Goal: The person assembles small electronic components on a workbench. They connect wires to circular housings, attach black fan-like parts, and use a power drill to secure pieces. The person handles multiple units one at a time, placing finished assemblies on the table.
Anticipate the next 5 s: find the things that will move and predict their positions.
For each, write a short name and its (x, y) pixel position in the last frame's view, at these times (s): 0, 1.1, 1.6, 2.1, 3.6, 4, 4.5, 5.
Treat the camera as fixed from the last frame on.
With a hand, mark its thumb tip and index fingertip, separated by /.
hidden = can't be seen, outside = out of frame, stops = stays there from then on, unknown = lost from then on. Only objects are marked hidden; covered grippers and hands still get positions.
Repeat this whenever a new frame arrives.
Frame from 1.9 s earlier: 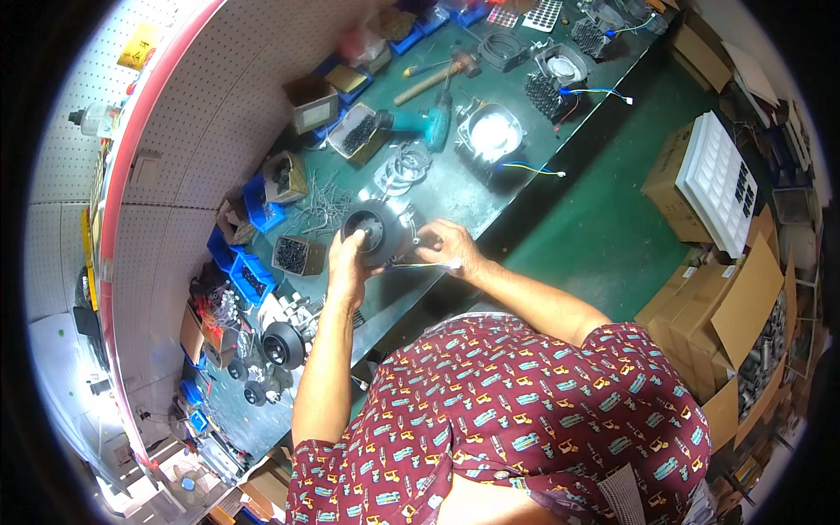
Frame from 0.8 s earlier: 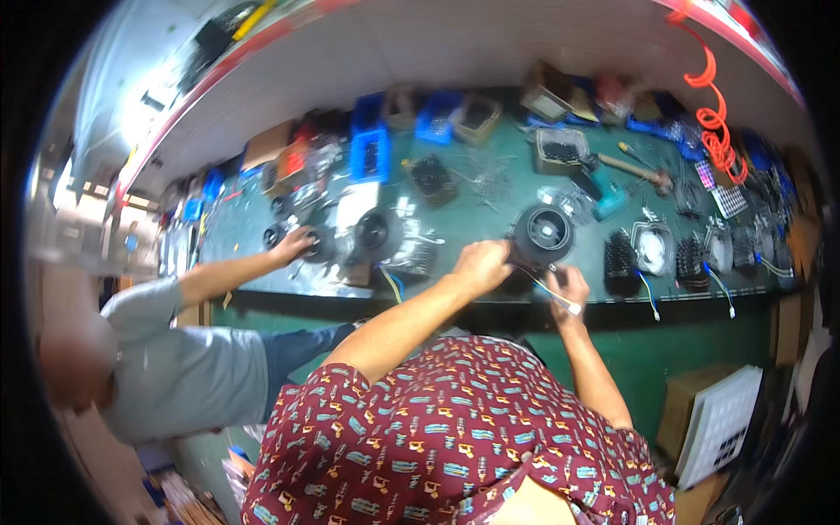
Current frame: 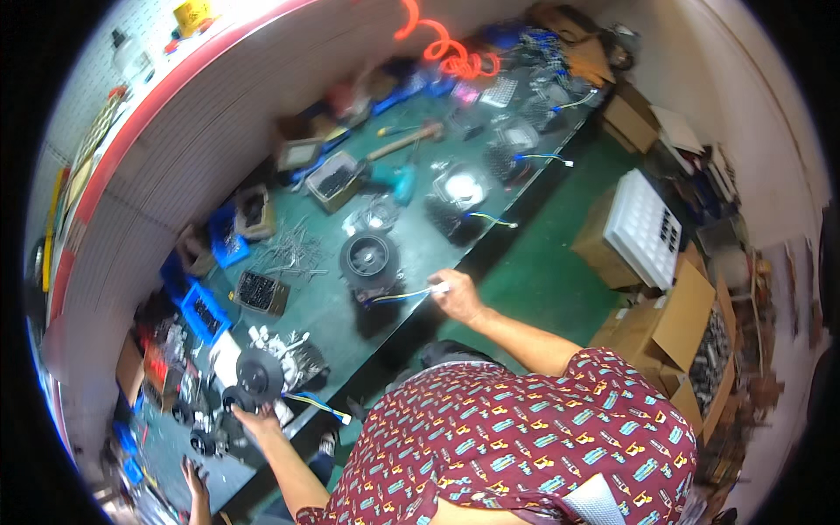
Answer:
black fan and metal crankcase assembly: (261, 375) (441, 204) (436, 199) (448, 188) (460, 188) (461, 186) (471, 181) (482, 171)
black fan and metal crankcase assembly: hidden hidden hidden hidden hidden (510, 400) (510, 400) (475, 360)
left hand: (228, 405)/(247, 393) (409, 208)/(406, 203) (414, 194)/(398, 199) (427, 186)/(415, 194) (447, 237)/(435, 231) (446, 234)/(436, 232) (469, 233)/(455, 234) (443, 402)/(402, 381)
right hand: (434, 288)/(433, 281) (487, 195)/(484, 190) (482, 199)/(476, 194) (481, 203)/(474, 197) (477, 211)/(474, 197) (481, 210)/(479, 204) (484, 205)/(484, 199) (504, 196)/(506, 194)

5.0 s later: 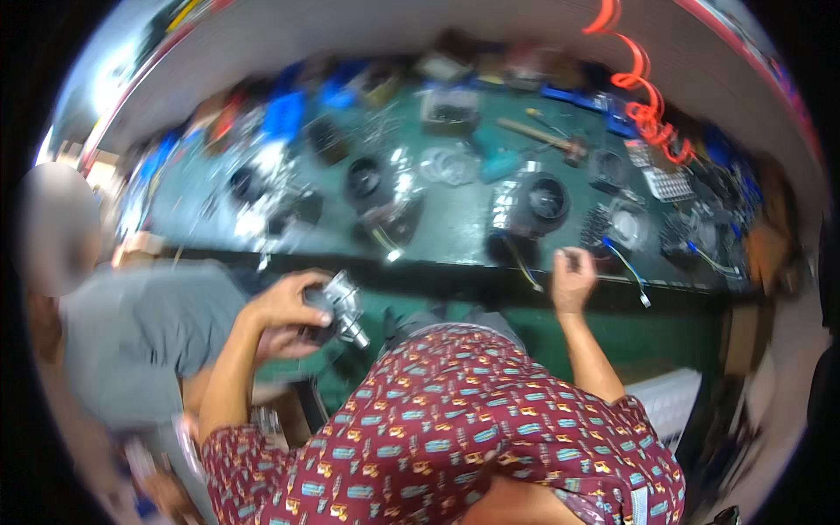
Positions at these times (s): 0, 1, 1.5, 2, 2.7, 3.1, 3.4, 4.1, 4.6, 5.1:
black fan and metal crankcase assembly: (328, 311) (263, 335) (395, 274) (457, 289) (697, 333) (719, 358) (715, 353) (713, 278) (651, 221) (643, 217)
black fan and metal crankcase assembly: hidden (181, 222) (181, 222) (171, 268) (660, 261) (647, 265) (627, 254) (661, 245) stops
left hand: (324, 325)/(327, 286) (349, 252)/(376, 234) (181, 246)/(200, 250) (154, 262)/(165, 245) (610, 247)/(605, 205) (651, 258)/(645, 251) (631, 243)/(630, 236) (665, 278)/(663, 245) (614, 219)/(608, 210) (612, 208)/(606, 207)
right hand: (557, 251)/(561, 251) (462, 261)/(449, 244) (497, 257)/(480, 242) (484, 279)/(471, 265) (676, 324)/(664, 310) (692, 374)/(691, 360) (688, 372)/(688, 358) (683, 260)/(667, 261) (636, 246)/(628, 242) (621, 249)/(619, 243)

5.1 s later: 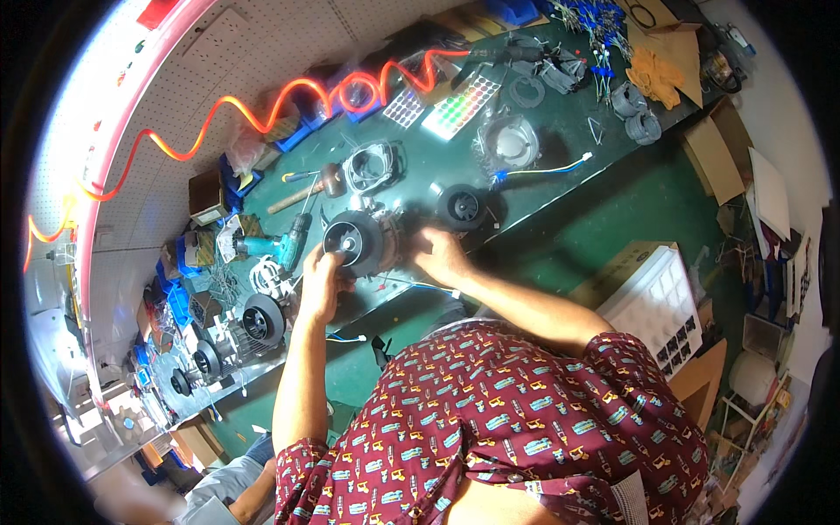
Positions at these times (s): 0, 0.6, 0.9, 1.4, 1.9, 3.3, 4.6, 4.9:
black fan and metal crankcase assembly: (461, 207) (461, 207) (461, 207) (461, 207) (467, 214) (494, 141) (510, 139) (513, 136)
left hand: (336, 253)/(345, 245) (357, 277)/(353, 272) (370, 276)/(361, 270) (367, 278)/(359, 269) (384, 294)/(382, 287) (467, 132)/(451, 138) (493, 184)/(482, 182) (507, 192)/(491, 180)
right hand: (412, 251)/(412, 243) (408, 263)/(416, 250) (411, 260)/(418, 250) (436, 240)/(446, 230) (477, 218)/(481, 215) (536, 172)/(534, 171) (532, 170)/(535, 164) (541, 170)/(542, 163)

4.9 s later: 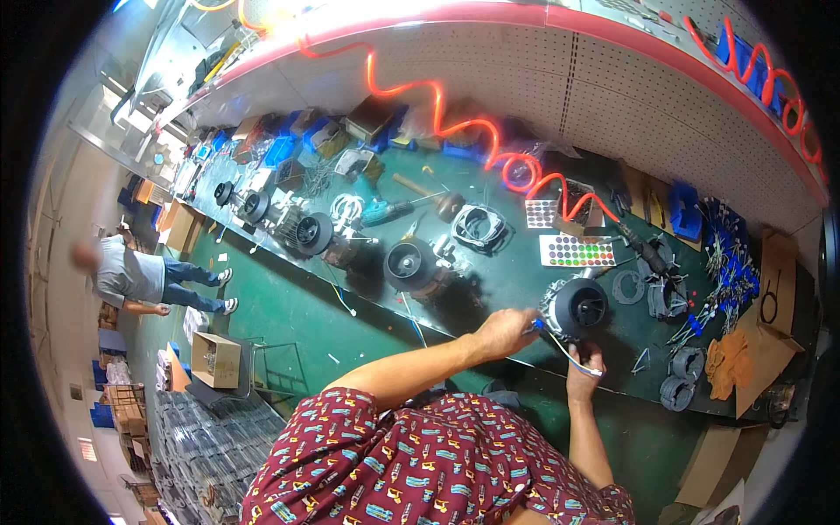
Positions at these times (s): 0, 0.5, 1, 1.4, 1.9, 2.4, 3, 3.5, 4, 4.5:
teal cordless drill: (377, 210) (377, 210) (391, 218) (366, 186) (300, 186) (287, 239) (295, 253) (312, 247) (298, 255) (309, 249)
left hand: (535, 337)/(534, 319) (364, 183)/(372, 174) (385, 207)/(393, 205) (348, 183)/(369, 171) (294, 214)/(301, 203) (292, 269)/(300, 246) (297, 282)/(309, 259) (320, 270)/(333, 250) (309, 282)/(321, 261) (313, 282)/(328, 261)
right hand: (575, 347)/(581, 343) (526, 398)/(529, 397) (431, 460)/(432, 465) (479, 390)/(471, 398) (573, 205)/(577, 214) (572, 205)/(580, 196) (578, 212)/(585, 207) (575, 213)/(582, 209) (578, 205)/(580, 203) (601, 204)/(601, 204)

